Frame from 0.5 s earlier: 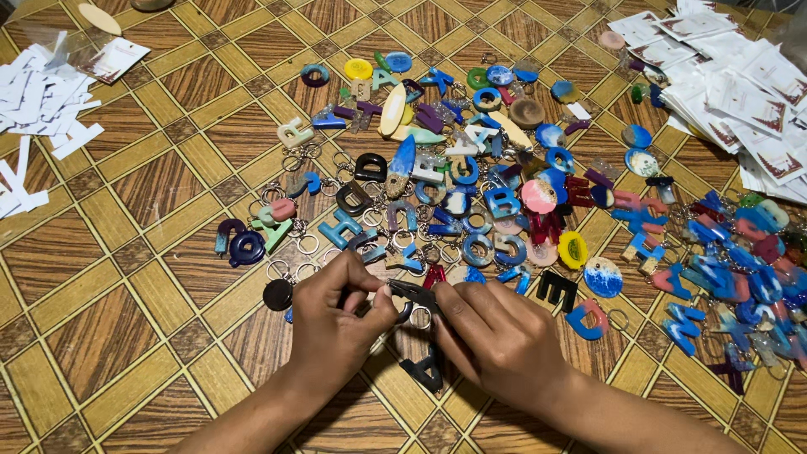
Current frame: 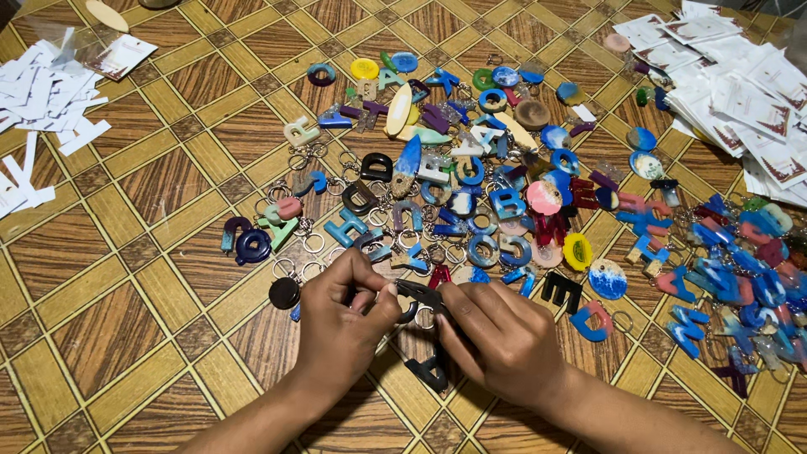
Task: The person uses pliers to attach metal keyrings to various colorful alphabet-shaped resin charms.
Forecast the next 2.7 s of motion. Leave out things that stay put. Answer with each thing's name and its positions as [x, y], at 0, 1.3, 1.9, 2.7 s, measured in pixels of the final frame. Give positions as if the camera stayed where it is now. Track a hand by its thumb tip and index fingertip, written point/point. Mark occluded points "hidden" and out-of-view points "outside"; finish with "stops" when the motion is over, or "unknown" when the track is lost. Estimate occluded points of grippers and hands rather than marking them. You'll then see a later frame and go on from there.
metal pliers with dark handles: [429, 299] [501, 296] [550, 279] [512, 298]
left hand: [395, 289]/[377, 302] [394, 279]/[391, 286] [410, 292]/[406, 300] [414, 287]/[420, 295]
right hand: [440, 313]/[442, 291] [510, 318]/[505, 288] [553, 304]/[565, 274] [516, 319]/[519, 286]

